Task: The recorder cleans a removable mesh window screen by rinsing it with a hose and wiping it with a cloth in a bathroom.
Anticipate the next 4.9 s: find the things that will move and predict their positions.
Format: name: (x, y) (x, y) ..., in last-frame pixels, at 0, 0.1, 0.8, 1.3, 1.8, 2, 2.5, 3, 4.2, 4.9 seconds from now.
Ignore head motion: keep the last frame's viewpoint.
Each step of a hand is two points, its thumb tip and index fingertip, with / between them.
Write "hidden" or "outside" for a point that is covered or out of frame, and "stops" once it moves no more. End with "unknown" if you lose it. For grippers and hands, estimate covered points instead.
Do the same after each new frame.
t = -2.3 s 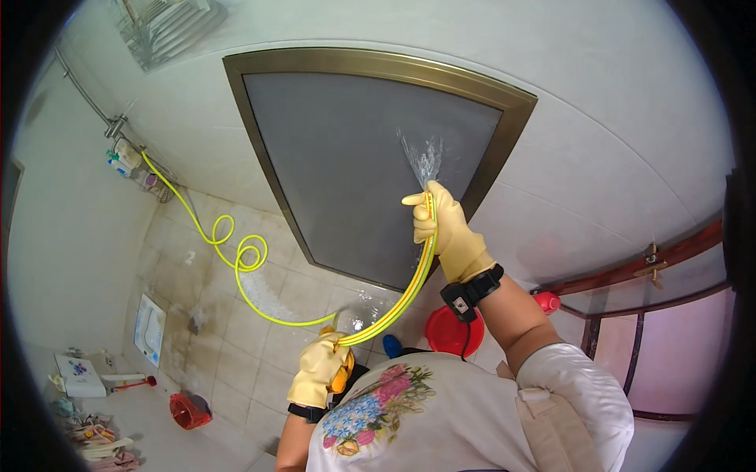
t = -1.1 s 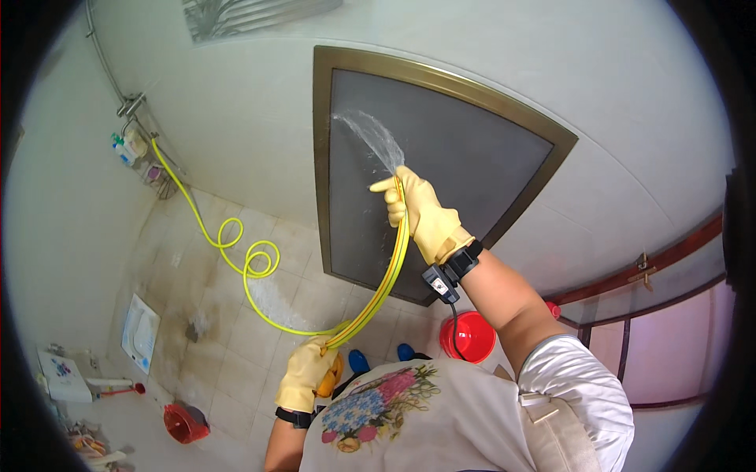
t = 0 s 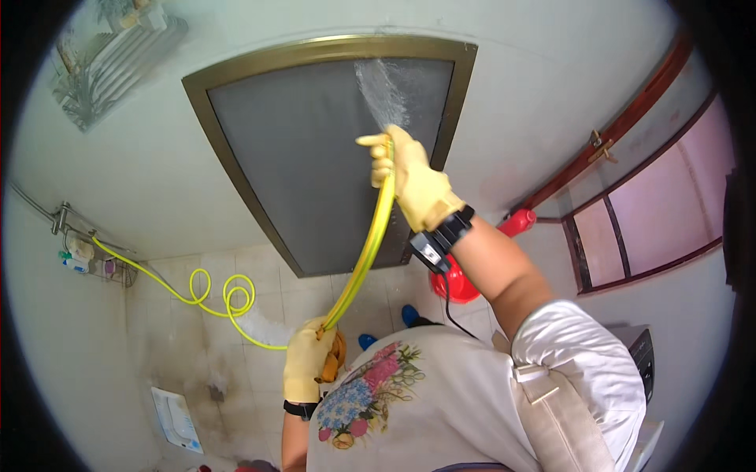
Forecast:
yellow hose: (369, 254) (346, 255) (308, 271) (322, 280) (273, 246) (284, 237) (292, 241) (361, 304) (411, 345) (468, 318)
orange cloth: (334, 358) (326, 367) (322, 380) (325, 387) (313, 359) (316, 359) (319, 360) (340, 395) (352, 395) (426, 359)
left hand: (333, 333)/(331, 323) (323, 340)/(319, 331) (314, 356)/(309, 350) (316, 362)/(314, 354) (301, 330)/(301, 327) (303, 330)/(303, 326) (309, 331)/(308, 326) (332, 370)/(332, 359) (348, 363)/(353, 353) (424, 332)/(424, 326)
right hand: (392, 134)/(366, 147) (347, 138)/(321, 154) (285, 170)/(263, 187) (291, 187)/(273, 200) (297, 136)/(276, 129) (319, 139)/(296, 131) (326, 139)/(306, 133) (316, 210)/(303, 228) (413, 256)/(406, 272) (464, 247)/(455, 261)

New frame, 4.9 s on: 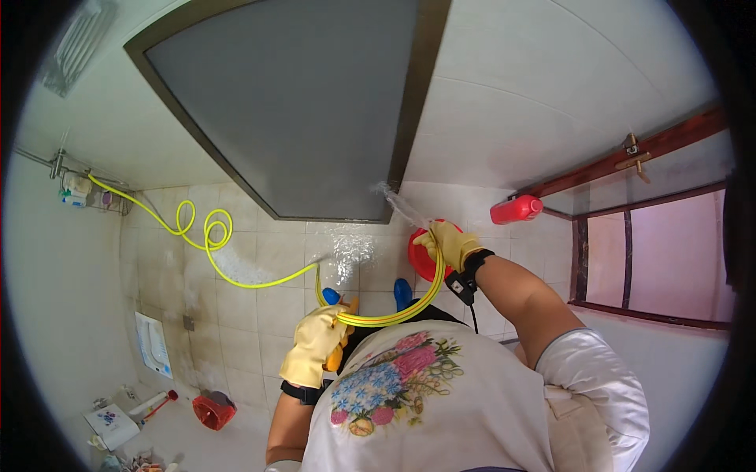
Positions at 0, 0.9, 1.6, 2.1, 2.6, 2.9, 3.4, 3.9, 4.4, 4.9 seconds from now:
yellow hose: (408, 314) (416, 308) (389, 240) (332, 239) (307, 266) (333, 277) (335, 270) (343, 274) (339, 268) (303, 263)
orange cloth: (338, 348) (359, 349) (338, 336) (314, 345) (304, 361) (308, 366) (313, 362) (317, 354) (318, 343) (317, 335)
left hand: (344, 318)/(348, 311) (359, 321)/(364, 314) (332, 309)/(330, 300) (314, 317)/(306, 312) (299, 334)/(292, 329) (303, 340)/(299, 335) (304, 342)/(298, 335) (304, 337)/(297, 329) (304, 336)/(296, 326) (296, 321)/(291, 319)
right hand: (433, 226)/(418, 240) (432, 232)/(423, 244) (438, 100)/(401, 120) (329, 90)/(297, 128) (277, 137)/(259, 172) (326, 171)/(310, 193) (341, 158)/(329, 172) (345, 181)/(346, 189) (346, 193)/(336, 191) (413, 30)/(410, 6)

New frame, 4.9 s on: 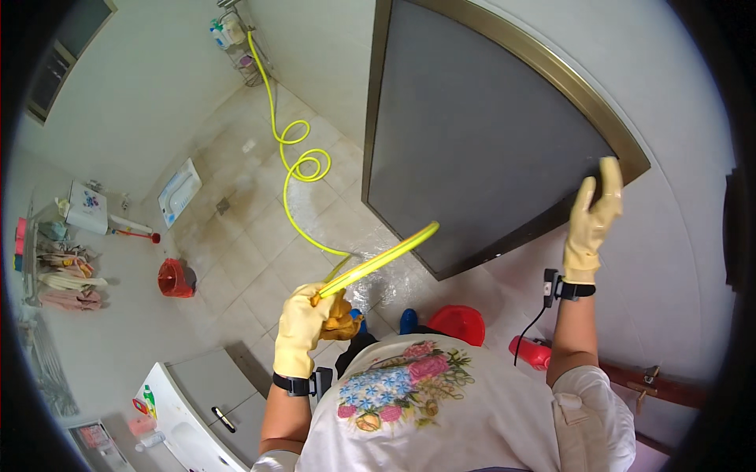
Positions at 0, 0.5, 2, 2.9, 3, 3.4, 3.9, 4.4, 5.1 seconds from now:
bronze-framed mesh window screen: (478, 142) (486, 148) (375, 173) (388, 170) (378, 178) (307, 201) (306, 214) (407, 331) (502, 370)
yellow hose: (378, 262) (355, 235) (248, 200) (214, 215) (189, 234) (144, 294) (133, 305) (152, 290) (196, 278)
orange cloth: (339, 319) (337, 310) (267, 325) (274, 333) (261, 350) (225, 382) (212, 381) (211, 374) (219, 379)
left hand: (334, 296)/(330, 290) (318, 286)/(315, 282) (237, 289)/(238, 273) (226, 307)/(227, 299) (210, 324)/(213, 317) (183, 362)/(185, 355) (168, 362)/(170, 356) (179, 350)/(181, 346) (184, 349)/(189, 340)
right hand: (593, 178)/(605, 160) (601, 181)/(614, 161) (474, 329)/(430, 285) (445, 185)/(438, 143) (417, 198)/(408, 143) (277, 232)/(289, 172) (255, 195)/(321, 138) (470, 328)/(602, 306) (583, 280)/(642, 247)

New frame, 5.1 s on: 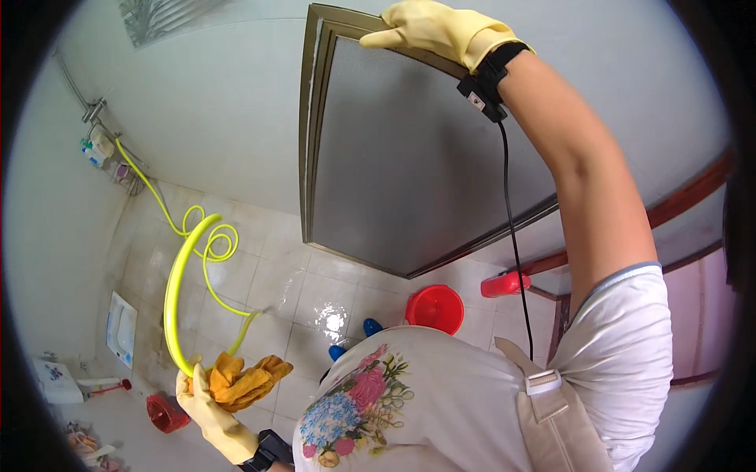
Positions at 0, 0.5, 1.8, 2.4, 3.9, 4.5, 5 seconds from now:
bronze-framed mesh window screen: (413, 153) (336, 151) (296, 178) stops
yellow hose: (175, 277) (191, 289) (237, 279) (286, 263) (402, 335) (386, 347) (322, 360)
orange cloth: (246, 380) (245, 380) (241, 375) (249, 368) (323, 434) (303, 443) (279, 452)
left hand: (196, 366)/(196, 358) (202, 374)/(200, 365) (213, 366)/(209, 357) (238, 361)/(239, 356) (321, 417)/(315, 409) (306, 423)/(304, 419) (268, 434)/(265, 427)
right hand: (369, 47)/(396, 33) (287, 56)/(300, 41) (342, 175)/(332, 207) (342, 168)/(294, 167) (461, 169)/(423, 200) (463, 186)/(430, 202) (376, 187)/(330, 216)

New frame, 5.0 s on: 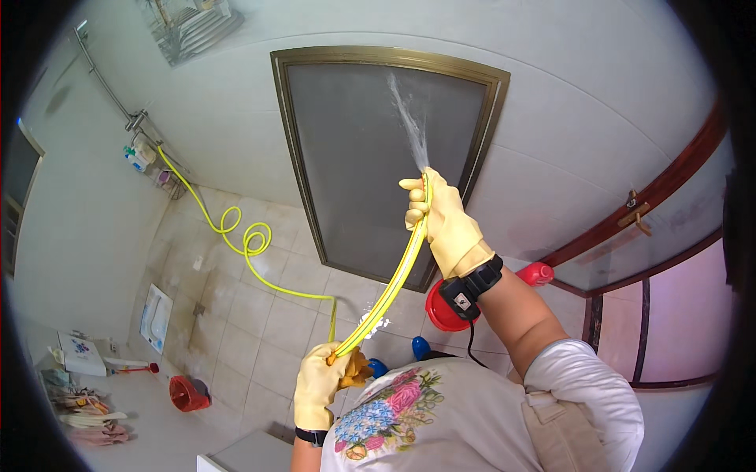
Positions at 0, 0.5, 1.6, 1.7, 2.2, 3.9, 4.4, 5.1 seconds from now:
yellow hose: (399, 277) (386, 281) (354, 285) (358, 294) (379, 335) (416, 346) (419, 347) (393, 335)
orange cloth: (356, 369) (336, 372) (326, 380) (329, 380) (327, 397) (366, 340) (365, 370) (339, 383)
left hand: (350, 351)/(345, 349) (336, 353)/(334, 352) (326, 364)/(324, 363) (328, 368)/(324, 364) (330, 375)/(331, 375) (360, 358)/(361, 350) (366, 357)/(368, 350) (340, 370)/(343, 363)
right hand: (430, 168)/(405, 184) (432, 171)/(402, 184) (351, 168)/(330, 194) (354, 184)/(337, 206) (393, 231)/(376, 250) (442, 285)/(438, 294) (438, 280)/(431, 293) (392, 239)/(380, 258)

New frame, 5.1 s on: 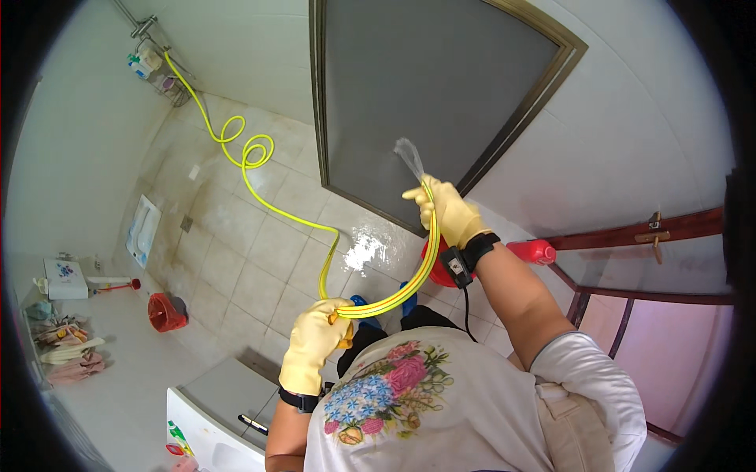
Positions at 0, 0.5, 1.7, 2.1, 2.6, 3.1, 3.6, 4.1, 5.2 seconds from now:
yellow hose: (413, 287) (374, 274) (368, 306) (361, 282) (358, 258) (374, 252) (370, 246) (368, 242) (382, 293)
orange cloth: (345, 334) (311, 305) (298, 328) (298, 335) (302, 326) (308, 327) (314, 321) (311, 322) (309, 347)
left hand: (349, 319)/(352, 310) (316, 318)/(316, 307) (301, 321)/(307, 310) (300, 319)/(304, 310) (302, 309)/(306, 299) (309, 306)/(311, 302) (316, 304)/(318, 295) (313, 307)/(316, 298) (309, 330)/(317, 322)
right hand: (429, 178)/(411, 197) (376, 168)/(360, 189) (387, 216)/(377, 233) (378, 152)/(355, 182) (373, 102)/(334, 152) (428, 116)/(386, 137) (412, 97)/(370, 130) (410, 98)/(369, 130) (405, 187)/(384, 210)

